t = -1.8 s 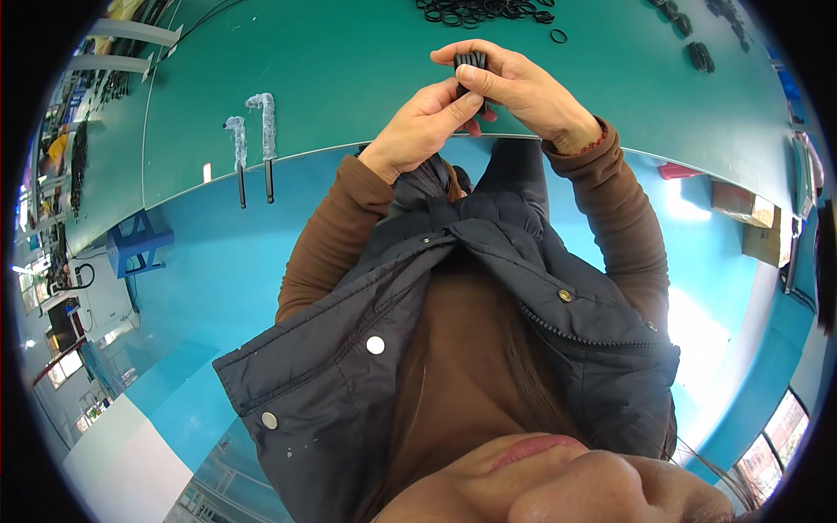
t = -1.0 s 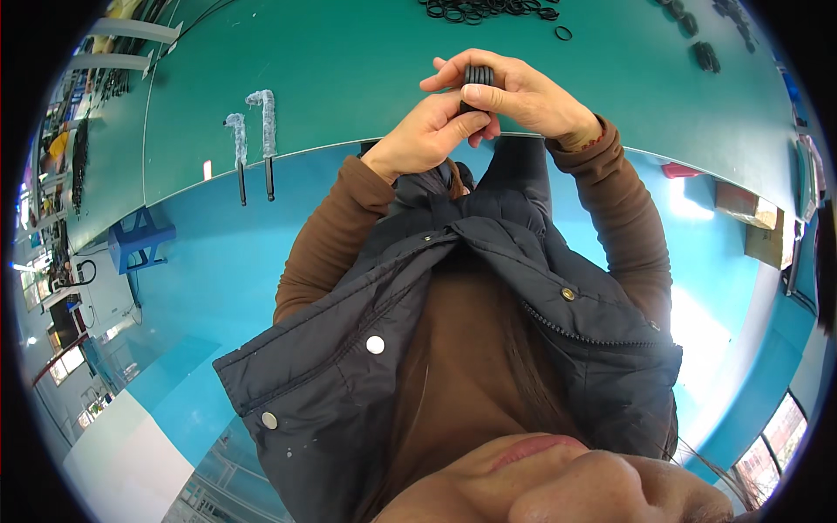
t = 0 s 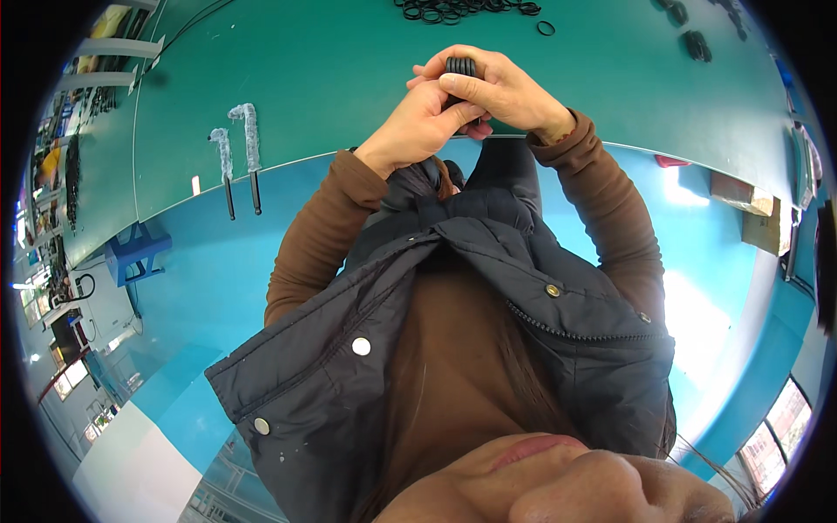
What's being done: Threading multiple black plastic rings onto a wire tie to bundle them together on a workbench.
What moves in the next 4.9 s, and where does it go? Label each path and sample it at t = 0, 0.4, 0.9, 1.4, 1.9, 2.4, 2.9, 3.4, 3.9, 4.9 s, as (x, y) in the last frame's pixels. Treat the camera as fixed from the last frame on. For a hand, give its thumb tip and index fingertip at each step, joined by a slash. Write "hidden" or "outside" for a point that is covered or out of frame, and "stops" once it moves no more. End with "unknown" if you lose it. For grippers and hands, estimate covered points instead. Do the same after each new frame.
black cable: (460, 81) (447, 63) (452, 57) (432, 72) (478, 87) (443, 80) (476, 81) (464, 74) (498, 68) (696, 43)
black rubber band: (545, 27) (547, 30) (481, 66) (488, 84) (475, 102) hidden hidden hidden hidden hidden
left hand: (482, 102)/(491, 105) (466, 78)/(472, 90) (468, 70)/(479, 78) (453, 85)/(461, 93) (479, 120)/(479, 124) (461, 93)/(475, 100) (457, 82)/(475, 87) (464, 97)/(477, 99) (501, 91)/(494, 91) outside
right hand: (445, 80)/(429, 76) (543, 34)/(545, 20) (493, 69)/(491, 75) (502, 98)/(473, 73) (494, 111)/(462, 71) (509, 79)/(498, 55) (482, 60)/(471, 51) (478, 65)/(473, 54) (502, 73)/(495, 65) (687, 39)/(699, 35)

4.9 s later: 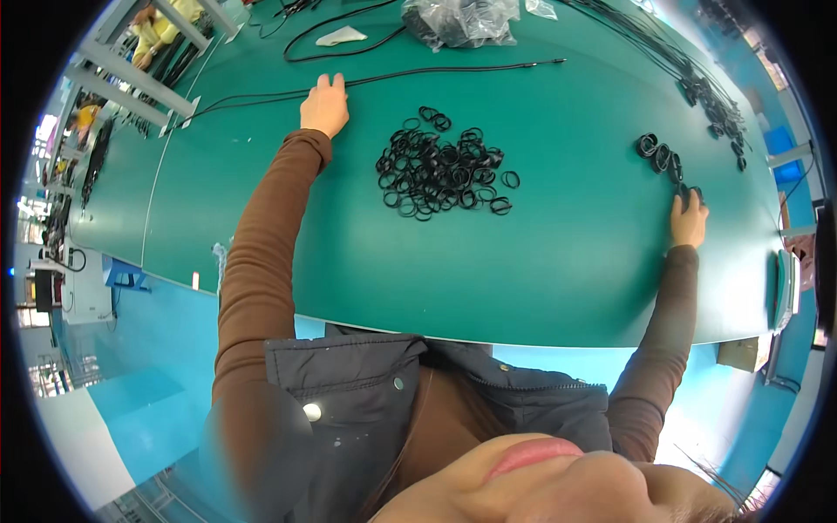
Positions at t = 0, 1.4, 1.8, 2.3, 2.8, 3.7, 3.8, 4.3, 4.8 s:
black cable: (343, 86) (490, 486) (366, 483) (349, 448) (341, 436) (255, 430) (266, 434) (303, 444) (294, 440)
left hand: (339, 93)/(335, 87) (312, 376)/(316, 380) (387, 369)/(391, 378) (374, 395)/(398, 410) (366, 303)/(384, 283) (328, 277)/(356, 251) (366, 295)/(377, 262) (366, 366)/(411, 370) (359, 272)/(401, 257)
right hand: (677, 194)/(691, 187) (644, 381)/(649, 377) (418, 382)/(416, 361) (408, 319)/(409, 311) (388, 389)/(393, 379) (414, 377)/(415, 374) (416, 385)/(418, 381) (415, 322)/(412, 331) (413, 361)/(418, 356)

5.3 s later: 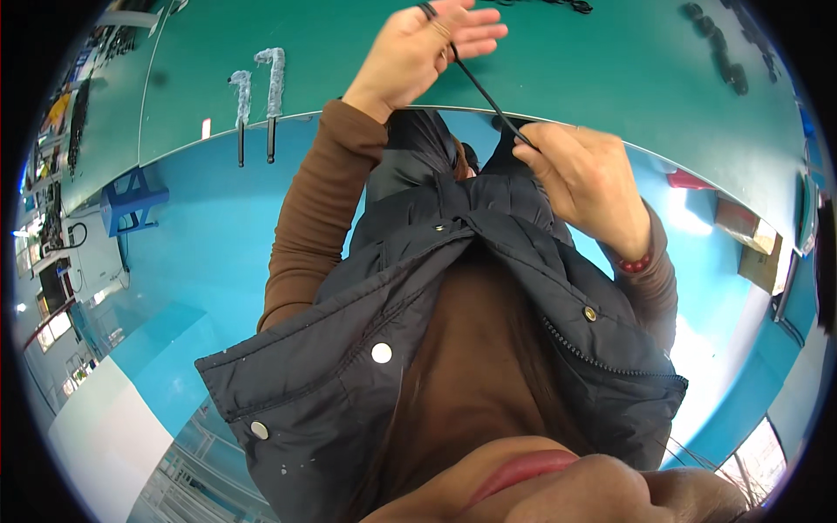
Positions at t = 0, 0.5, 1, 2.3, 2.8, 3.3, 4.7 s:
black cable: (458, 59) (464, 82) (479, 93) (442, 73) (452, 52) (491, 96) (507, 82)
left hand: (451, 5)/(477, 5) (491, 62)/(536, 71) (500, 83)/(518, 65) (438, 26)/(494, 25) (472, 40)/(489, 17) (510, 99)/(524, 88) (526, 93)/(554, 82)
right hand: (524, 147)/(543, 151) (517, 86)/(508, 94) (538, 100)/(542, 94) (526, 126)/(518, 105) (563, 164)/(562, 160) (530, 72)/(506, 65) (594, 42)/(488, 75)

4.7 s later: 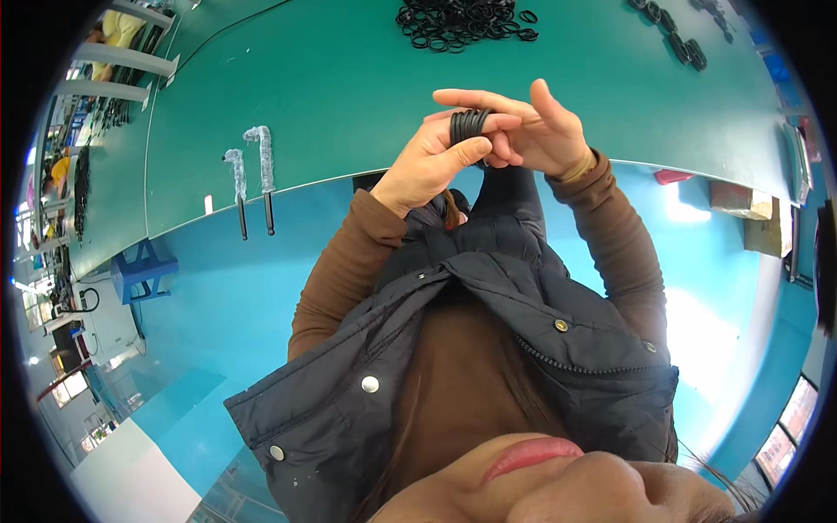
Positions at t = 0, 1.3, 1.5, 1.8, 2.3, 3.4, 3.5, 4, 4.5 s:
black cable: (468, 131) (485, 119) (485, 123) (471, 125) (455, 105) (438, 88) (435, 87) (461, 110) (437, 100)
black rubber band: (528, 17) (528, 17) (528, 17) (528, 17) (530, 16) (458, 135) (457, 134) (491, 108) (437, 111)
left hand: (487, 138)/(512, 120) (492, 147)/(499, 146) (490, 149)/(497, 150) (481, 144)/(489, 146) (465, 119)/(474, 121) (439, 92)/(452, 112) (436, 92)/(449, 112) (466, 130)/(464, 143) (447, 123)/(456, 140)
right hand: (538, 73)/(451, 127) (476, 114)/(462, 96) (479, 124)/(462, 99) (485, 94)/(461, 82) (540, 14)/(543, 16) (475, 135)/(477, 137) (478, 143)/(481, 144) (503, 128)/(473, 72) (483, 130)/(468, 118)

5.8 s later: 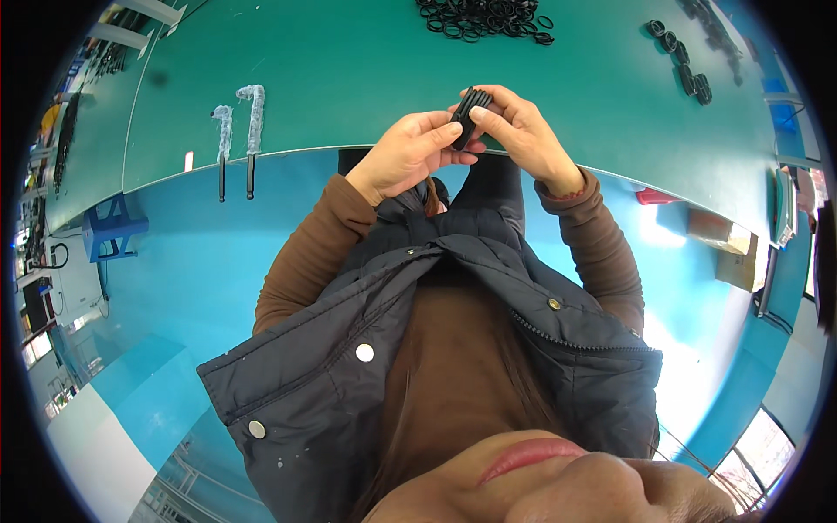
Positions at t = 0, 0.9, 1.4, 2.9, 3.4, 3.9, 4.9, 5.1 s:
black cable: (468, 118) (474, 120) (480, 111) (624, 85) (680, 77) (682, 86) stops
black cable: outside outside outside outside outside outside (459, 19) (485, 42)
left hand: (457, 125)/(480, 122) (458, 117)/(475, 127) (472, 129)/(485, 130) (514, 96)/(519, 76) (414, 39)/(419, 22) outside unknown
right hand: (473, 112)/(463, 99) (473, 108)/(467, 98) (471, 106)/(468, 93) (616, 76)/(612, 69) (661, 69)/(679, 66) outside unknown

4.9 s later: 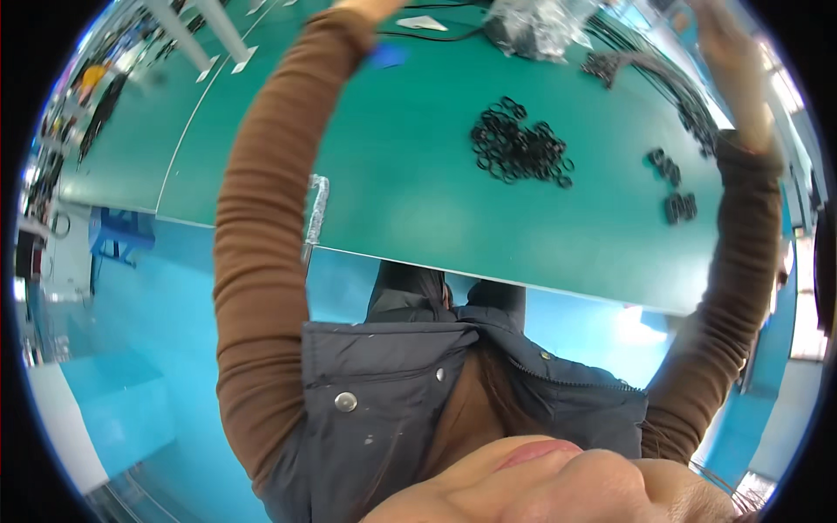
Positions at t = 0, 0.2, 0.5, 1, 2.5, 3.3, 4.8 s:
black cable: (536, 166) (554, 220) (581, 348) (556, 298) (535, 286) (486, 294) (497, 295)
left hand: outside outside (401, 209)/(390, 207) (493, 293)/(481, 305) (513, 288)/(522, 292) (484, 238)/(497, 204) (494, 269)/(508, 246)

